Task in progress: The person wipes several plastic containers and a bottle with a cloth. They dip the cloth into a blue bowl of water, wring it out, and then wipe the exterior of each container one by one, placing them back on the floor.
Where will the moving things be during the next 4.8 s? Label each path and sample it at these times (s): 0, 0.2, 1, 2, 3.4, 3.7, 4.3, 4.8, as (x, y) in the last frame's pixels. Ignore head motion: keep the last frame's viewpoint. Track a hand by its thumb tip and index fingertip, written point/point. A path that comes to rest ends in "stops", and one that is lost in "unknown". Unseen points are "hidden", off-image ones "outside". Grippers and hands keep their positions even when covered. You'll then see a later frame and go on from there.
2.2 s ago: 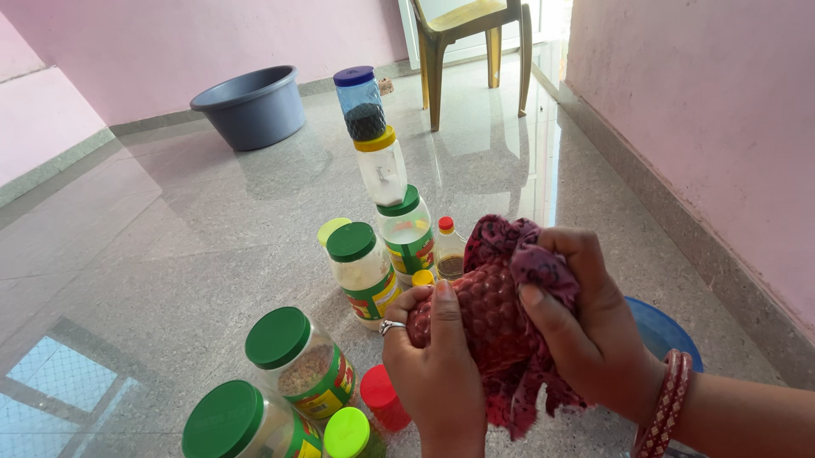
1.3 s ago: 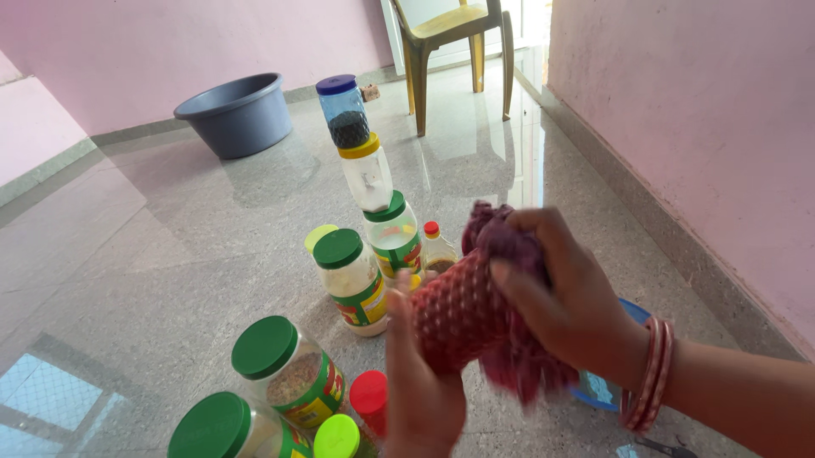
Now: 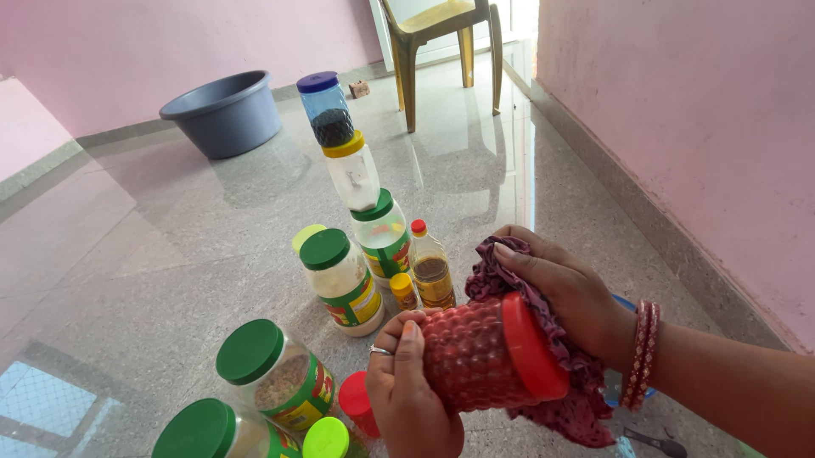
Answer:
red textured jar with red lid: (484, 355) (472, 349) (478, 362) (423, 343) (422, 351) (412, 353) (403, 352) (424, 337)
maroon patterned cloth: (550, 343) (540, 349) (505, 302) (492, 307) (515, 378) (469, 340) (474, 356) (445, 331)
left hand: (406, 329)/(420, 317) (392, 325)/(413, 310) (406, 332)/(421, 322) (355, 338)/(372, 320) (359, 347)/(372, 335) (353, 351)/(365, 336) (343, 349)/(358, 335) (373, 328)/(380, 326)
right hand: (500, 247)/(483, 260) (498, 258)/(480, 260) (515, 253)/(497, 293) (472, 320)/(455, 281) (470, 336)/(454, 317) (461, 356)/(450, 343) (463, 367)/(451, 351) (456, 357)/(441, 331)

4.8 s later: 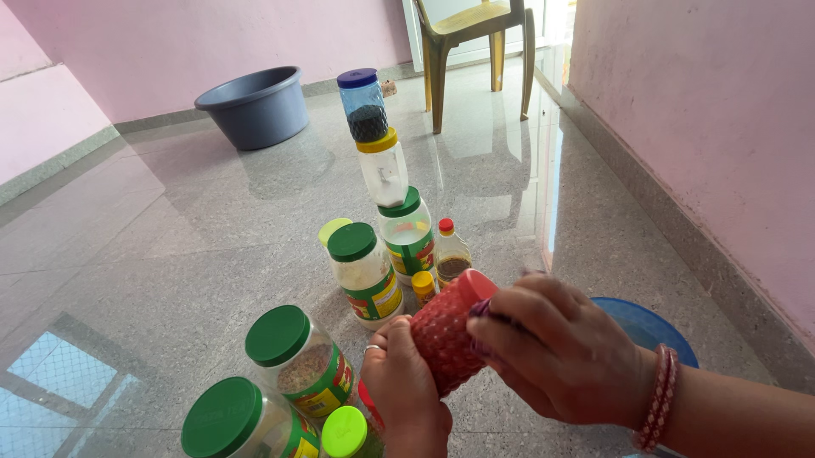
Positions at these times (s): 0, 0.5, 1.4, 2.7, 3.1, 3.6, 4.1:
red textured jar with red lid: (450, 333) (488, 354) (473, 304) (405, 325) (451, 342) (452, 327) (454, 341)
maroon patterned cloth: (481, 324) (564, 372) (516, 361) (435, 338) (509, 355) (482, 325) (503, 350)
left hand: (400, 321)/(407, 320) (439, 328)/(438, 324) (445, 321)/(477, 301) (384, 326)/(421, 289) (413, 344)/(446, 294) (433, 304)/(424, 299) (436, 314)/(419, 296)
right hand: (490, 351)/(479, 324) (512, 288)/(503, 293) (526, 271)/(518, 263) (446, 396)/(433, 316) (475, 409)/(450, 281) (475, 373)/(478, 261) (479, 409)/(459, 276)

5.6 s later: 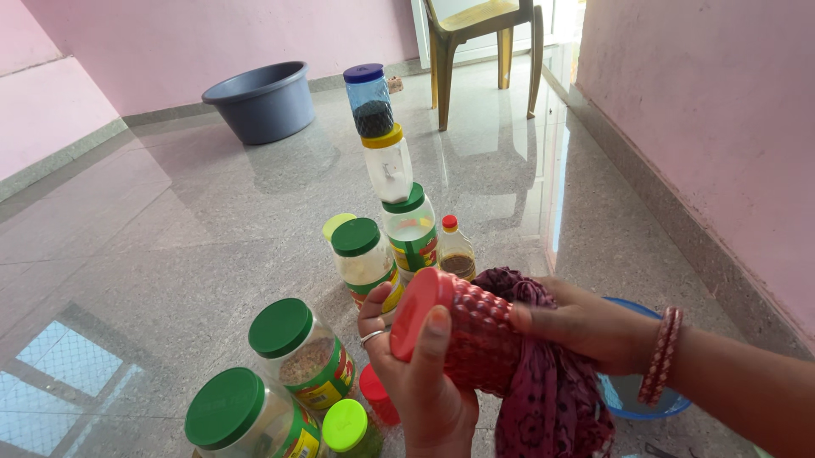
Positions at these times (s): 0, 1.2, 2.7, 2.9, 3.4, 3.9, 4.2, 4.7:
red textured jar with red lid: (465, 333) (444, 320) (484, 366) (490, 362) (443, 355) (373, 320) (372, 316) (375, 322)
maroon patterned cloth: (545, 382) (518, 387) (563, 331) (487, 336) (513, 284) (464, 306) (437, 307) (431, 314)
left hand: (435, 314)/(386, 285) (424, 305)/(371, 302) (527, 348)/(429, 302) (540, 362)/(446, 304) (470, 356)/(411, 316) (390, 323)/(345, 296) (384, 324)/(354, 288) (380, 334)/(360, 299)
right hand: (512, 301)/(477, 310) (499, 300)/(464, 332) (536, 268)/(521, 263) (505, 357)/(484, 327) (522, 302)/(505, 260) (476, 286)/(453, 243) (455, 298)/(436, 263) (448, 305)/(430, 274)

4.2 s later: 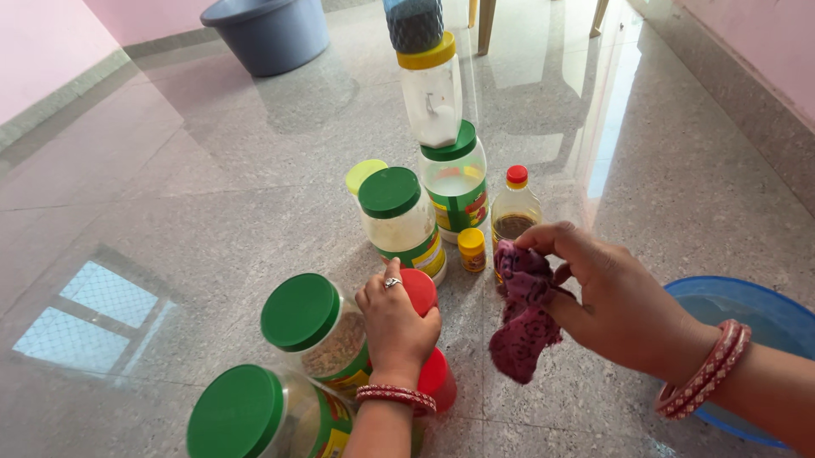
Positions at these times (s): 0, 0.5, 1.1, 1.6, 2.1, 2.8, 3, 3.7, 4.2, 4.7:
red textured jar with red lid: (416, 299) (418, 301) (426, 338) (434, 363) (394, 379) stops
maroon patterned cloth: (523, 309) (509, 315) (519, 337) (539, 345) (566, 337) (591, 300) (576, 300) (604, 303) (559, 281) (483, 386)
small yellow jar: (472, 249) (472, 249) (472, 249) (472, 249) (472, 249) (470, 241) (470, 247) (491, 284) (473, 275) hidden
left hand: (430, 306)/(392, 259) (422, 313)/(397, 269) (427, 344)/(409, 323) (427, 363)/(423, 342) (457, 343)/(432, 310) (485, 236)/(476, 236) (480, 251)/(476, 248) (506, 278)/(474, 271) (470, 253)/(460, 246) (407, 268)/(473, 253)
right hand: (551, 297)/(524, 243) (534, 302)/(509, 256) (544, 329)/(514, 286) (561, 334)/(531, 289) (580, 316)/(561, 276) (613, 300)/(620, 289) (611, 295)/(616, 285) (607, 274)/(634, 280) (597, 244)/(584, 231) (462, 447)/(478, 344)

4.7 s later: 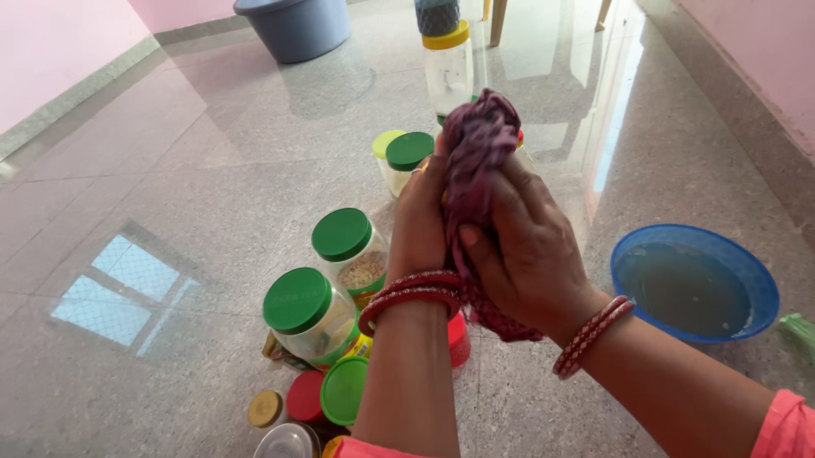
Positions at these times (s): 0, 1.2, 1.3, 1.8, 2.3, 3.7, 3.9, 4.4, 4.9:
maroon patterned cloth: (478, 184) (559, 236) (564, 239) (565, 188) (544, 230) (551, 222) (554, 226) (568, 227) (550, 226)
small yellow jar: hidden (543, 162) (550, 166) (553, 144) (528, 159) (558, 130) (562, 129) (568, 144) (554, 141)
left hand: (436, 141)/(475, 137) (498, 173)/(513, 157) (513, 169)/(518, 164) (544, 161)/(533, 155) (501, 159)/(504, 159) (531, 174)/(520, 147) (530, 174)/(523, 145) (516, 178)/(523, 148) (515, 175)/(524, 153)
right hand: (466, 224)/(476, 159) (520, 231)/(530, 186) (533, 216)/(535, 188) (566, 190)/(569, 158) (563, 216)/(529, 176) (561, 190)/(534, 163) (568, 187)/(536, 169) (575, 174)/(529, 174) (552, 193)/(527, 177)

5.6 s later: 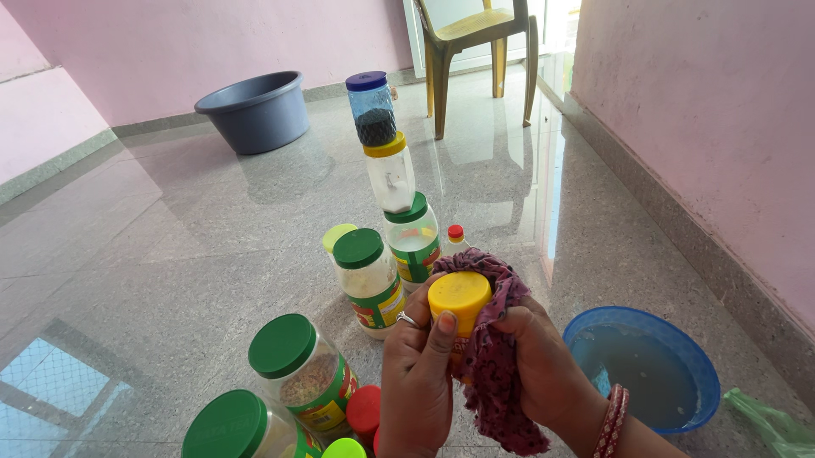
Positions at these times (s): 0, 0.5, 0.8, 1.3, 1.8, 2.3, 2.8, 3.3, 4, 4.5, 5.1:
maroon patterned cloth: (494, 350) (507, 352) (505, 353) (508, 316) (503, 342) (493, 355) (490, 338) (481, 351) (477, 372) (474, 358) (483, 358)
small yellow jar: (461, 318) (463, 333) (471, 325) (465, 314) (458, 334) (449, 341) (446, 343) (441, 348) (437, 352) (423, 338) (433, 333)
left hand: (444, 309)/(454, 274) (433, 318)/(454, 281) (443, 304)/(448, 278) (461, 310)/(458, 272) (435, 324)/(449, 278) (458, 326)/(440, 293) (477, 349)/(447, 306) (429, 331)/(439, 312) (420, 338)/(426, 314) (405, 330)/(416, 313) (413, 325)/(425, 308)
right hand: (497, 311)/(466, 298) (500, 302)/(455, 301) (506, 297)/(472, 291) (492, 329)/(502, 285) (497, 308)/(474, 282) (490, 322)/(459, 313) (486, 352)/(475, 308) (469, 342)/(457, 316) (470, 344)/(455, 326) (475, 357)/(454, 302) (464, 342)/(450, 292)

